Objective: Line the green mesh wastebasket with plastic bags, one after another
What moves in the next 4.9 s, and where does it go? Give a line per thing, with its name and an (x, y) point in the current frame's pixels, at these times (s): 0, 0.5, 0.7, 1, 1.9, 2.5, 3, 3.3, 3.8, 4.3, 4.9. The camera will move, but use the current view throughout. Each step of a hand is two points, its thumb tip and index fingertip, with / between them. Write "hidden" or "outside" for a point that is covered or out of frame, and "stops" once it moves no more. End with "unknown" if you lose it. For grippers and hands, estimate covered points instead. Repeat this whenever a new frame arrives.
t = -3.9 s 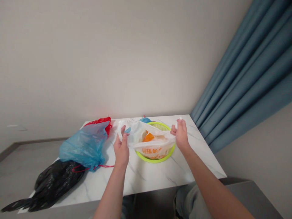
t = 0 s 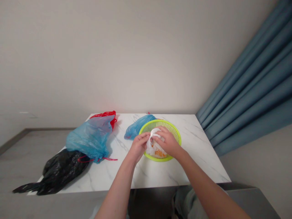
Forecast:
white plastic bag with orange print: (157, 145) (158, 140) (159, 140) (158, 143) (140, 121) (83, 171) (97, 173) stops
large blue drawstring bag: (90, 139) (90, 139) (90, 139) (90, 139) (90, 139) (90, 139) (90, 139) (92, 134) (93, 132) (89, 117) (154, 124)
green mesh wastebasket: (160, 141) (160, 141) (160, 141) (160, 141) (160, 141) (160, 141) (160, 141) (159, 141) (159, 140) (159, 140) (163, 149)
left hand: (152, 137)/(152, 139) (137, 130)/(137, 128) (142, 130)/(140, 129) (156, 136)/(155, 131) (101, 77)/(100, 73) (69, 154)/(70, 146) (84, 145)/(75, 147) (98, 137)/(86, 131) (102, 138)/(90, 138) (81, 103)/(82, 107) (142, 123)/(150, 130)
right hand: (153, 137)/(152, 139) (174, 128)/(173, 133) (172, 127)/(173, 131) (157, 134)/(157, 135) (183, 131)/(181, 128) (179, 133)/(177, 131) (177, 129)/(174, 127) (183, 127)/(180, 125) (181, 127)/(178, 126) (174, 125)/(171, 125) (163, 130)/(172, 114)

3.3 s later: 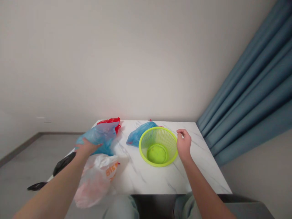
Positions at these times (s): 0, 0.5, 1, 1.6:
large blue drawstring bag: (99, 138) (101, 136) (100, 123) (154, 131)
green mesh wastebasket: (159, 147) (158, 146) (158, 146) (160, 153)
left hand: (104, 141)/(94, 135) (107, 143)/(97, 142) (94, 112)/(94, 115) (143, 129)/(149, 136)
right hand: (180, 134)/(177, 132) (178, 134)/(175, 133) (171, 132)/(169, 131) (160, 136)/(169, 122)

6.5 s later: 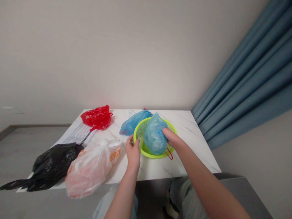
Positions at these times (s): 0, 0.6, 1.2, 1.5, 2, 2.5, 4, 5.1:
large blue drawstring bag: (156, 134) (153, 136) (134, 144) (131, 150) (121, 158) (136, 155) (137, 143) (157, 142)
left hand: (138, 139)/(135, 135) (148, 146)/(143, 130) (107, 144)/(112, 138) (107, 146)/(110, 139) unknown
right hand: (155, 125)/(153, 127) (152, 134)/(155, 123) (167, 122)/(167, 119) (154, 137)/(154, 131) (154, 136)/(153, 139) (155, 143)/(160, 148) (163, 139)/(161, 125) (198, 116)/(185, 118)

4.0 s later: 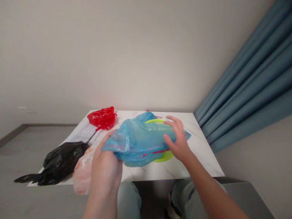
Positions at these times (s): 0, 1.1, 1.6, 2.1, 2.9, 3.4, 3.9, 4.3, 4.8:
large blue drawstring bag: (141, 142) (160, 142) (159, 136) (160, 143) (157, 137) (157, 139) (157, 140) (158, 140) (159, 144)
right hand: (166, 138)/(164, 125) (200, 117)/(187, 119) (179, 124)/(178, 122) (181, 127)/(178, 125) (176, 125)/(174, 128) (170, 126)/(171, 130) unknown

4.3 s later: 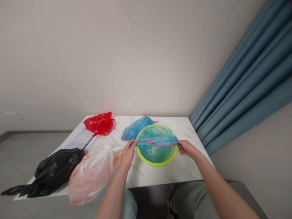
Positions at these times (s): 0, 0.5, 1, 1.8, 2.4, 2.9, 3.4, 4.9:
large blue drawstring bag: (156, 144) (158, 147) (159, 150) (166, 151) (166, 153) (167, 153) (168, 153) (160, 152)
green mesh wastebasket: (157, 146) (157, 146) (157, 146) (157, 146) (166, 153) (166, 152) (167, 152) (160, 153)
left hand: (137, 141)/(138, 142) (140, 159)/(139, 158) (144, 168)/(146, 163) (148, 155)/(146, 152) (146, 154)/(150, 155) (151, 158)/(151, 161) (152, 159)/(151, 159) (137, 154)/(135, 146)
right hand: (177, 142)/(178, 145) (180, 154)/(181, 154) (175, 166)/(176, 168) (166, 183)/(168, 186) (196, 146)/(194, 149) (185, 144)/(184, 145) unknown

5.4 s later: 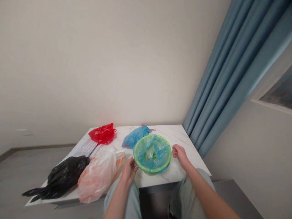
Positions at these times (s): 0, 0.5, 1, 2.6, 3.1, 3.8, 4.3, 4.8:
left hand: (133, 158)/(135, 159) (138, 159)/(137, 159) (137, 158)/(136, 157) (134, 158)/(134, 159) (136, 159)/(137, 159) (135, 158)/(135, 160) (137, 158)/(137, 159) (139, 161)/(139, 163)
right hand: (173, 146)/(173, 150) (167, 144)/(167, 145) (167, 145)/(168, 146) (175, 148)/(174, 149) unknown

